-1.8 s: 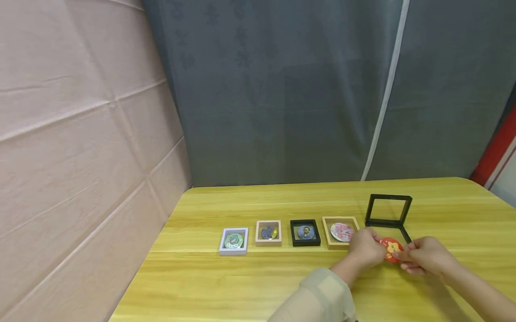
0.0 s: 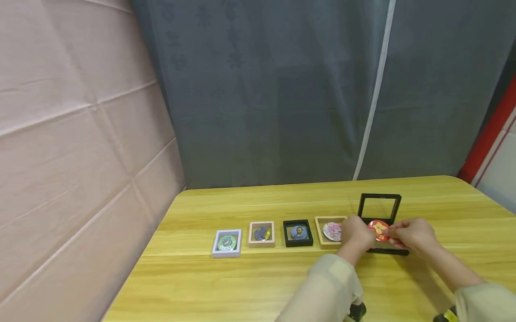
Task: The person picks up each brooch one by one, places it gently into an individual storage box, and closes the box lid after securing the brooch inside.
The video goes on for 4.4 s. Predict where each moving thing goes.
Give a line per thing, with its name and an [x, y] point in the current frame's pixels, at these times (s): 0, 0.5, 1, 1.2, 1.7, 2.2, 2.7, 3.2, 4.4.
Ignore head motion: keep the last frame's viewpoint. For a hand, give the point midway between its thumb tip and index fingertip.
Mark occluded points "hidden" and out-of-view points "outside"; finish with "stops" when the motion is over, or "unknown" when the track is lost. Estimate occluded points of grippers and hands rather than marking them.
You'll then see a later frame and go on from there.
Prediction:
left hand: [375, 242] [374, 240] [375, 241] [375, 241] [374, 241] [376, 240] [377, 241] [360, 206] [374, 206]
right hand: [390, 236] [391, 237] [392, 240] [391, 241] [391, 241] [391, 243] [391, 243] [399, 238] [396, 248]

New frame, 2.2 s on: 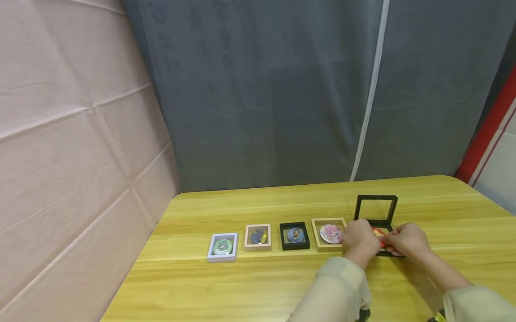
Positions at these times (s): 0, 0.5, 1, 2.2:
left hand: [374, 242] [374, 243] [357, 207] [370, 208]

